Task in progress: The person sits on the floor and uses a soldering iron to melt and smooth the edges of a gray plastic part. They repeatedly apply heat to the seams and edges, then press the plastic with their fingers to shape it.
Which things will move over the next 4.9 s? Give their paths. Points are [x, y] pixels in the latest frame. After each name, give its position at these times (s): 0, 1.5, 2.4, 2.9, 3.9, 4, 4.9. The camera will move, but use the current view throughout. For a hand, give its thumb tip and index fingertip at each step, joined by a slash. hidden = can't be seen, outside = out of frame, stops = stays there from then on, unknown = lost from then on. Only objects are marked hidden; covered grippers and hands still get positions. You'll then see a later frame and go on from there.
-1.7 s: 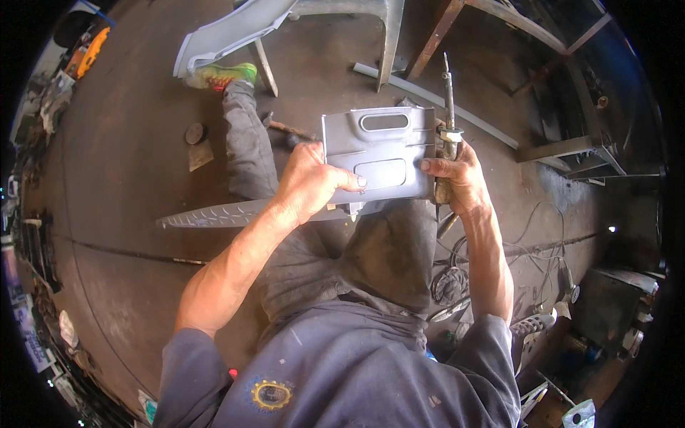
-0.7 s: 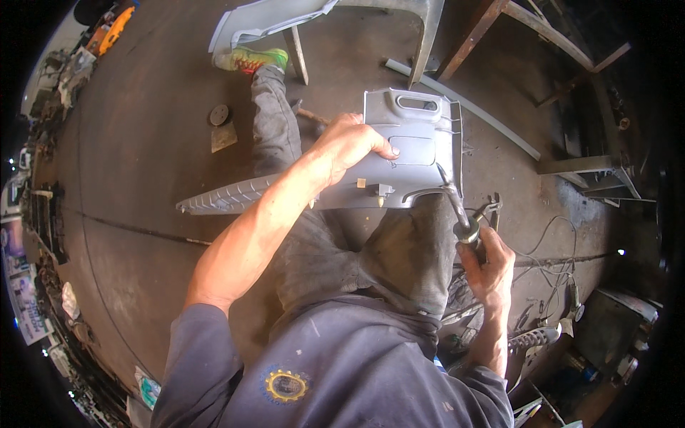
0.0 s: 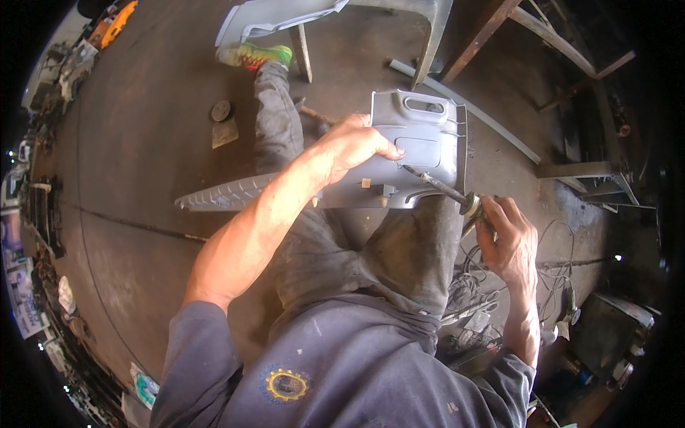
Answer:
gray plastic trim panel with oval slot: [410, 159] [411, 160] [405, 162] [403, 166] [404, 166] [404, 170] [418, 187]
soldering iron: [467, 202] [477, 192] [421, 144] [414, 145] [494, 161] [496, 162] [502, 171]
left hand: [396, 153]/[398, 140] [398, 153]/[398, 142] [394, 156]/[396, 141] [389, 157]/[393, 149] [392, 171]/[394, 140] [394, 177]/[398, 148] [404, 183]/[408, 164]
right hand: [483, 225]/[484, 200] [499, 212]/[497, 184] [408, 166]/[425, 166] [404, 167]/[422, 166] [456, 184]/[467, 177] [457, 188]/[469, 182] [465, 197]/[475, 186]

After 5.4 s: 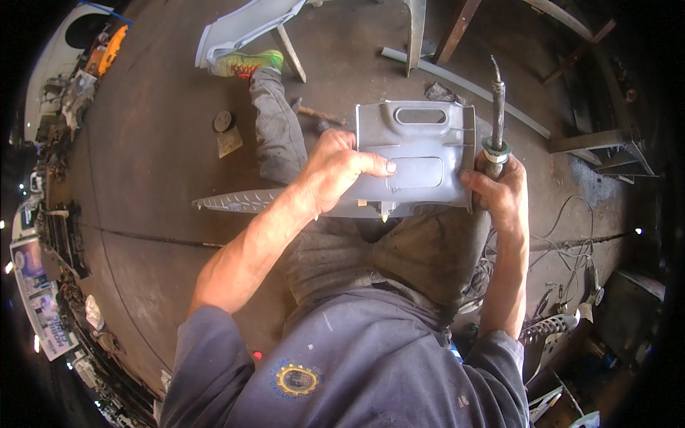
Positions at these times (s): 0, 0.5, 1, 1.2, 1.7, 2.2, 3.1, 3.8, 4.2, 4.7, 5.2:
gray plastic trim panel with oval slot: [409, 173] [411, 167] [420, 115] [420, 121] [426, 119] [424, 123] stops
soldering iron: [497, 146] [474, 237] [439, 225] [432, 219] [425, 216] [420, 221] [430, 228] [423, 228] [423, 226] [424, 227] [430, 231]
left hand: [391, 169]/[394, 156] [393, 159]/[398, 149] [402, 104]/[404, 99] [402, 114]/[406, 103] [410, 114]/[413, 99] [408, 117]/[413, 105] stops
right hand: [468, 176]/[474, 162] [481, 256]/[486, 240] [440, 261]/[450, 235] [432, 257]/[449, 235] [420, 257]/[434, 236] [422, 260]/[432, 237] [425, 268]/[439, 247] [421, 264]/[434, 246] [422, 264]/[433, 247] [423, 264]/[435, 247] [427, 268]/[439, 251]

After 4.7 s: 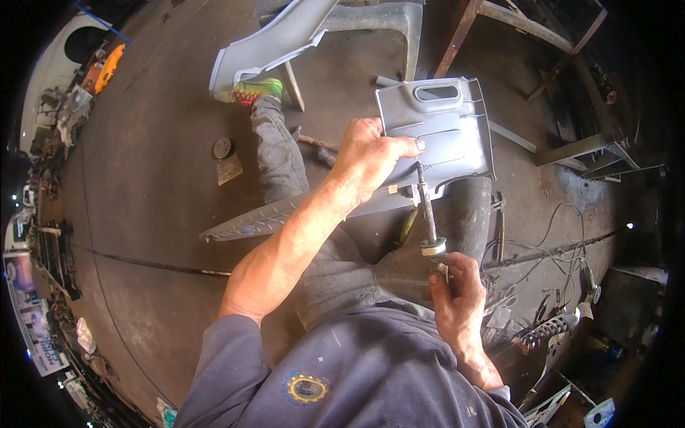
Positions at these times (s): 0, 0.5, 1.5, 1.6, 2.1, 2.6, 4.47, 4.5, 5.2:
gray plastic trim panel with oval slot: [431, 150] [432, 150] [431, 150] [429, 142] [440, 112] [443, 114] [444, 121] [444, 119] [443, 115]
soldering iron: [432, 243] [438, 246] [472, 249] [470, 246] [458, 225] [453, 210] [458, 216] [458, 214] [486, 216]
left hand: [418, 146]/[417, 134] [420, 145]/[418, 133] [417, 143]/[417, 132] [417, 134]/[418, 123] [430, 107]/[428, 97] [431, 111]/[430, 107] [436, 119]/[436, 115] [435, 116]/[435, 113] [434, 112]/[433, 107]
right hand: [433, 277]/[444, 260] [437, 281]/[447, 264] [466, 280]/[474, 257] [466, 276]/[476, 253] [457, 260]/[477, 232] [455, 250]/[467, 227] [462, 257]/[471, 234] [462, 255]/[471, 232] [477, 249]/[491, 232]

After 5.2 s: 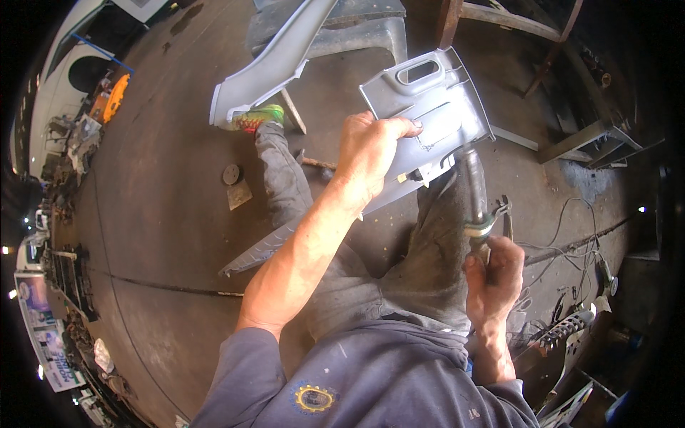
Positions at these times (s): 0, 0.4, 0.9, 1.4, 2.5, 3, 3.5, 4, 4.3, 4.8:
gray plastic trim panel with oval slot: [426, 128] [426, 128] [426, 127] [434, 142] [410, 180] [413, 181] [413, 177] [408, 184] [402, 181] [397, 183]
soldering iron: [478, 223] [451, 131] [495, 152] [506, 78] [463, 125] [465, 127] [464, 127] [463, 131] [459, 134] [480, 138]
left hand: [416, 126]/[416, 122] [414, 124]/[415, 120] [414, 125]/[415, 118] [423, 146]/[420, 134] [387, 187]/[388, 167] [394, 182]/[398, 165] [393, 180]/[394, 163] [403, 172]/[383, 137] [399, 165]/[384, 104] [384, 184]/[383, 160]
right hand: [472, 256]/[484, 238] [437, 172]/[426, 141] [468, 181]/[470, 153] [475, 125]/[491, 85] [439, 177]/[443, 155] [439, 181]/[444, 155] [440, 178]/[445, 154] [435, 186]/[442, 159] [432, 182]/[442, 163] [459, 168]/[462, 159]

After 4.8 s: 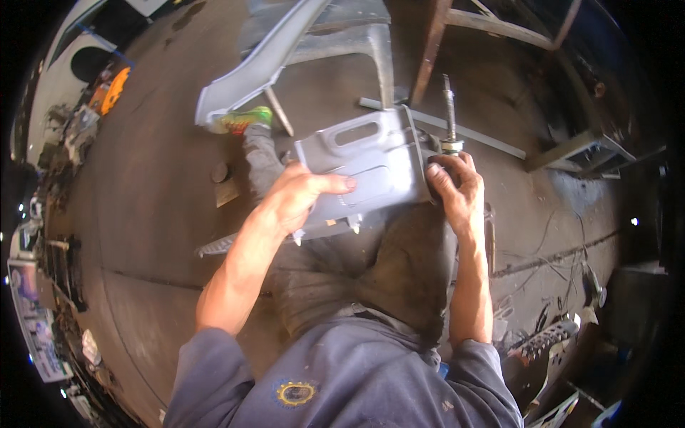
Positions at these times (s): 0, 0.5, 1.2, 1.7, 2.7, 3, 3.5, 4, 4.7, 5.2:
gray plastic trim panel with oval slot: [361, 186] [347, 182] [353, 185] [355, 178] [349, 171] [353, 168] [354, 167] [351, 173] [346, 181] [346, 185]
left hand: [346, 187]/[350, 163] [336, 191]/[332, 152] [349, 194]/[345, 157] [348, 183]/[349, 150] [334, 169]/[315, 134] [340, 172]/[336, 146] [355, 157]/[288, 117] [355, 154]/[370, 106] [352, 169]/[363, 142] [354, 170]/[365, 137]
right hand: [428, 172]/[433, 164] [424, 223]/[427, 218] [373, 179]/[369, 130] [376, 171]/[375, 128] [371, 155]/[372, 120] [375, 155]/[373, 121] [374, 148]/[377, 119] [372, 156]/[374, 122] [388, 177]/[391, 136] [373, 177]/[380, 132]

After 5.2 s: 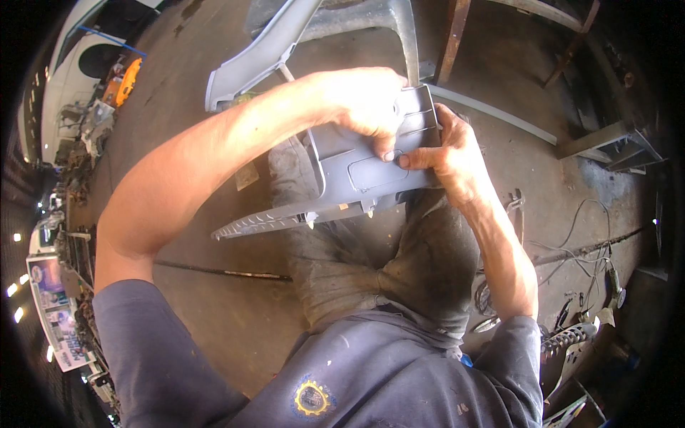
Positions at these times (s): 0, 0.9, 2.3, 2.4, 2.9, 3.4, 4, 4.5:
gray plastic trim panel with oval slot: [374, 171] [379, 167] [381, 116] stops
soldering iron: hidden hidden [448, 215] [442, 214] [441, 199] [444, 199] [448, 205] [440, 200]
left hand: [382, 156]/[394, 118] [382, 148]/[392, 131] [394, 91]/[398, 79] [392, 91]/[394, 78] [398, 94]/[399, 79] stops
right hand: [404, 164]/[411, 112] [488, 199]/[496, 197] [442, 257]/[456, 230] [439, 254]/[456, 225] [441, 246]/[455, 215] [439, 251]/[462, 216] [461, 243]/[462, 220] [453, 237]/[455, 214]

